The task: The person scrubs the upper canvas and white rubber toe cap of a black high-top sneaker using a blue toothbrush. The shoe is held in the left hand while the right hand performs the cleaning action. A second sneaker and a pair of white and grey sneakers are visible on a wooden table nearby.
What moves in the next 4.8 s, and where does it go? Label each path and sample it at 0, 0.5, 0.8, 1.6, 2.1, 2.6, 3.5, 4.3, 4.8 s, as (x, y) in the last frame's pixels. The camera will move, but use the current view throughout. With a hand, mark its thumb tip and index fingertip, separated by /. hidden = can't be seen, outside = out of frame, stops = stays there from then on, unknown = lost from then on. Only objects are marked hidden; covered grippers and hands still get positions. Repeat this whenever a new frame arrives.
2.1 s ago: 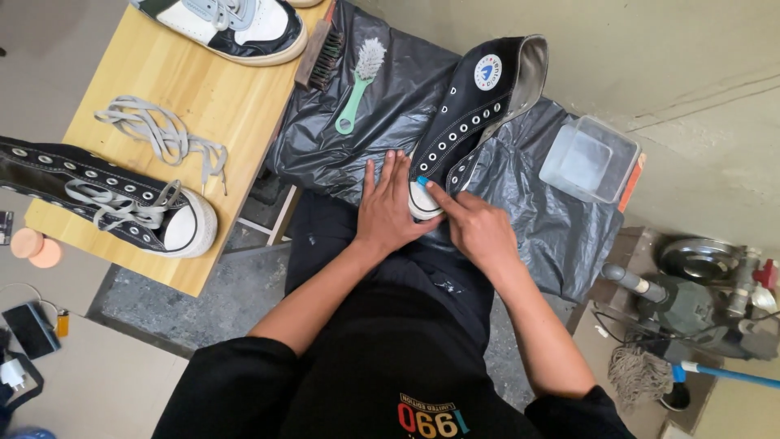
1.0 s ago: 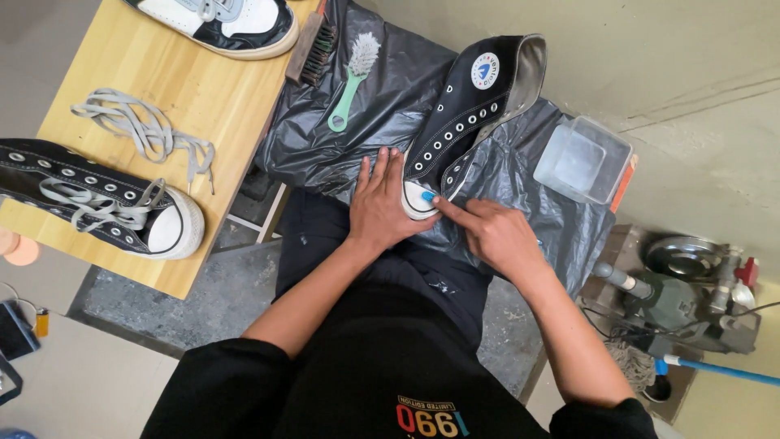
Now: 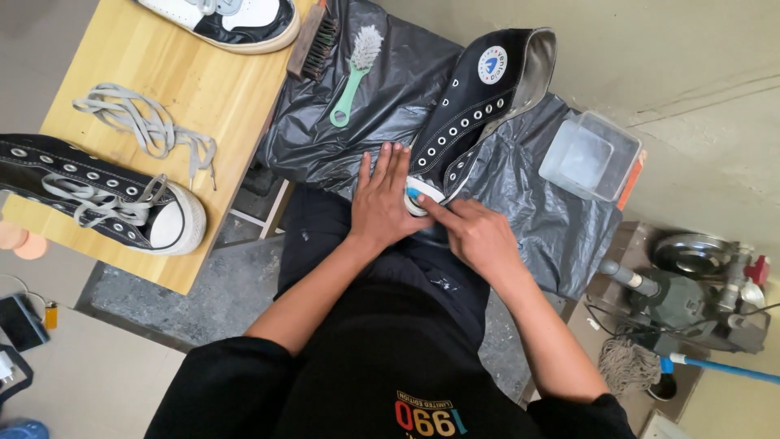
blue toothbrush: (416, 194) (408, 194) (449, 206) (420, 181) (432, 186) (440, 195) (407, 192) (451, 206) (431, 194)
right hand: (449, 218)/(422, 203) (444, 220)/(418, 206) (484, 228)/(456, 213) (451, 208)/(423, 189) (464, 212)/(438, 196) (472, 220)/(445, 204) (440, 217)/(414, 202) (484, 226)/(457, 213) (463, 219)/(437, 204)

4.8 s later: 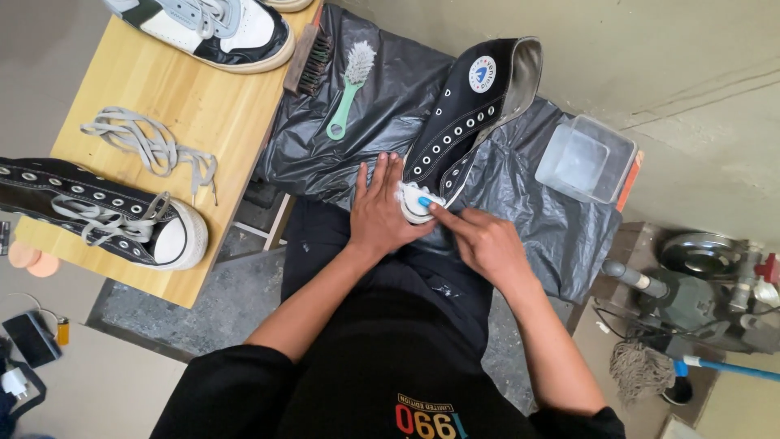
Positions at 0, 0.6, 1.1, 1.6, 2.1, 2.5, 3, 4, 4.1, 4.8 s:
blue toothbrush: (425, 202) (423, 205) (413, 187) (412, 184) (412, 185) (445, 209) (442, 203) (451, 198) (457, 194) (421, 190)
right hand: (458, 226)/(431, 212) (456, 228)/(428, 214) (444, 216)/(418, 198) (444, 211)/(416, 193) (443, 211)/(418, 195) (477, 232)/(450, 214) (473, 226)/(446, 209) (475, 225)/(456, 207) (481, 221)/(461, 204) (449, 218)/(427, 202)

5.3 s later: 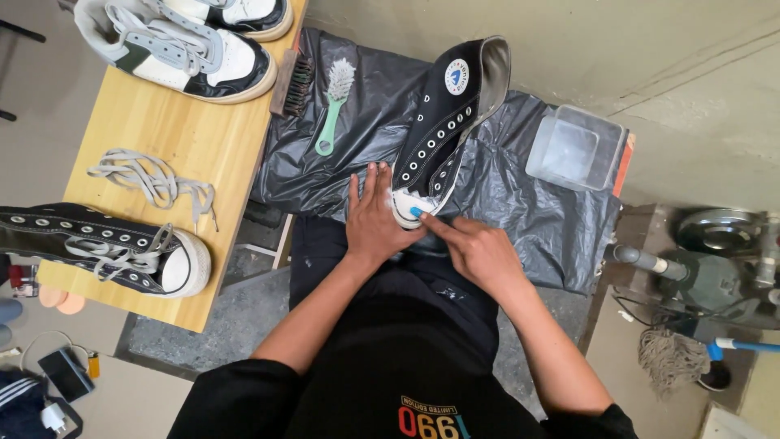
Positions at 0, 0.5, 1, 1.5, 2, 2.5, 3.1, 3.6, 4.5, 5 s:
blue toothbrush: (417, 212) (415, 215) (401, 209) (398, 215) (443, 209) (452, 198) (428, 223) (430, 219) (434, 215) (437, 209)
right hand: (450, 236)/(423, 221) (452, 235)/(423, 223) (436, 231)/(408, 216) (433, 234)/(408, 225) (471, 233)/(446, 218) (474, 226)/(454, 206) (449, 250)/(431, 232) (444, 249)/(434, 228) (442, 246)/(434, 224) (447, 243)/(439, 218)

